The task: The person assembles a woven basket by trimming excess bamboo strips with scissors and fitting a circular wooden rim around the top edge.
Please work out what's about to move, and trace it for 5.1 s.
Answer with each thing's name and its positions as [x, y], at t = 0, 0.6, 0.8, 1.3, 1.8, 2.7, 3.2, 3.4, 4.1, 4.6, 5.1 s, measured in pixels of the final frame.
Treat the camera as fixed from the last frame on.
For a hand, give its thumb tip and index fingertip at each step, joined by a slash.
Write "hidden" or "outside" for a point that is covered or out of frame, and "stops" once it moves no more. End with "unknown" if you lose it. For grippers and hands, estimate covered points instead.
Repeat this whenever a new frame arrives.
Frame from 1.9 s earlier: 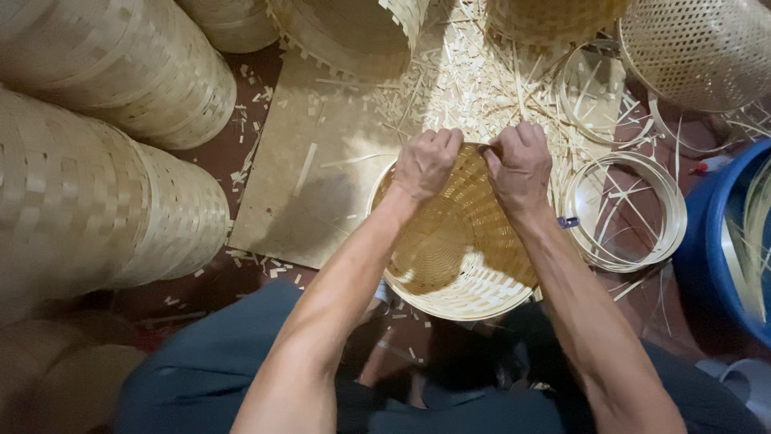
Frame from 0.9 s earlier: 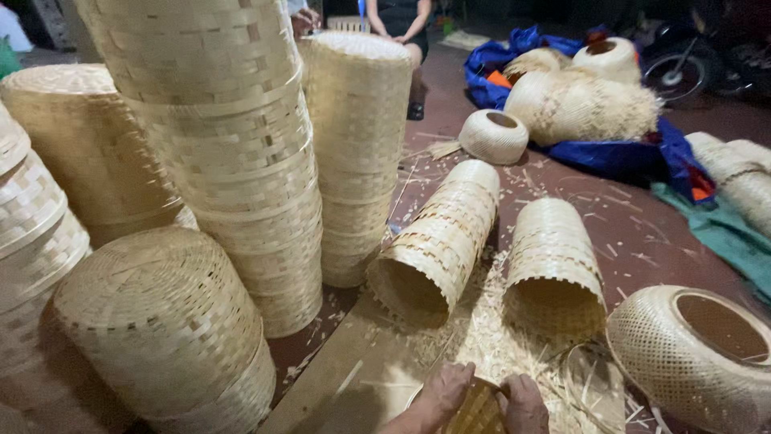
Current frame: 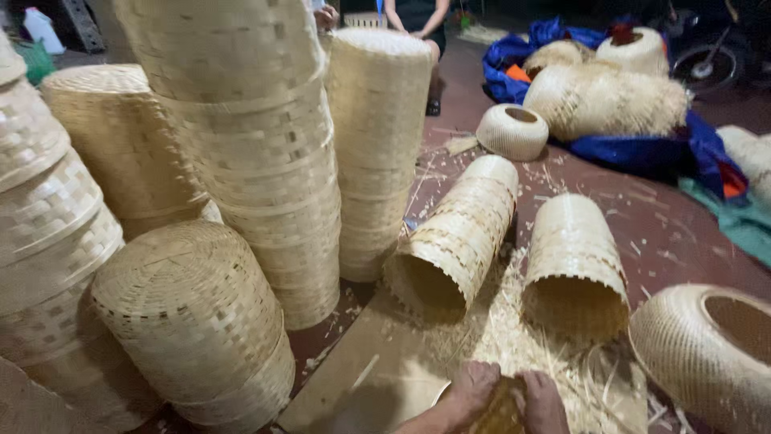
woven bamboo basket with round rim: [498, 412] outside outside outside outside [484, 431] [479, 397] [482, 394] outside outside outside
left hand: [491, 366]/[492, 363] [472, 368]/[481, 369] [473, 369]/[481, 370] [470, 369]/[476, 370] [471, 365]/[484, 360] [494, 384]/[485, 381] [476, 370]/[482, 365] [480, 368]/[485, 362] [481, 379]/[490, 353] [443, 376]/[462, 350] [470, 369]/[472, 376]
right hand: [512, 384]/[516, 374] [505, 374]/[511, 376] [505, 379]/[512, 379] [511, 374]/[514, 384] [496, 371]/[508, 368] [512, 386]/[520, 385] [509, 385]/[513, 377] [510, 385]/[513, 376] [525, 391]/[522, 390] [502, 381]/[498, 374] [499, 382]/[500, 359]

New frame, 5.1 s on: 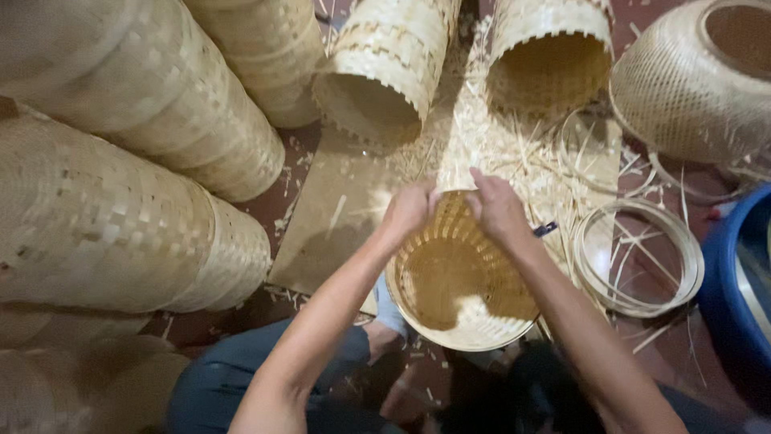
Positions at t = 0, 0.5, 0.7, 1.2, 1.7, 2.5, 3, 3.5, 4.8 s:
woven bamboo basket with round rim: [465, 271] [464, 295] [464, 295] [463, 294] [460, 291] [460, 294] [463, 292] [466, 289] [465, 282]
left hand: [434, 194]/[438, 199] [416, 222]/[418, 226] [416, 225]/[418, 227] [417, 218]/[416, 224] [455, 204]/[450, 215] [468, 207]/[458, 216] [428, 212]/[436, 204] [441, 210]/[436, 207] [464, 200]/[474, 195]
right hand: [467, 199]/[467, 174] [471, 214]/[478, 222] [468, 216]/[481, 225] [472, 212]/[484, 221] [517, 238]/[526, 222] [496, 222]/[504, 228] [507, 238]/[515, 233] [506, 230]/[515, 228] [510, 232]/[522, 246]

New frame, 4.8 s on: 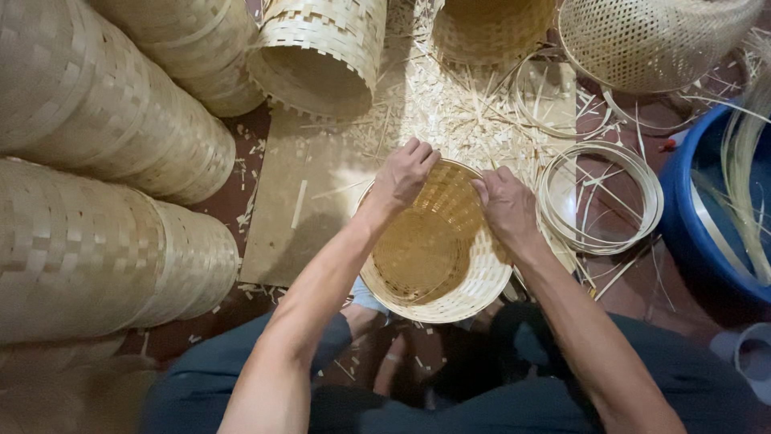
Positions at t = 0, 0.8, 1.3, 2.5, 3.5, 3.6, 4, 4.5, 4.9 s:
woven bamboo basket with round rim: [436, 242] [436, 236] [435, 238] [426, 227] [428, 220] [428, 220] [430, 219] [423, 222] [425, 223]
left hand: [424, 160]/[433, 153] [430, 154]/[428, 161] [431, 152]/[430, 152] [467, 306]/[468, 298] [472, 292]/[465, 290] [475, 292]/[464, 290] [398, 258]/[399, 242] [376, 274]/[353, 255] [382, 274]/[361, 262]
right hand: [473, 186]/[487, 198] [493, 178]/[494, 185] [487, 178]/[491, 180] [506, 201]/[512, 211] [487, 271]/[512, 237] [484, 271]/[512, 237] [503, 264]/[538, 236] [412, 314]/[406, 301] [417, 318]/[393, 291]

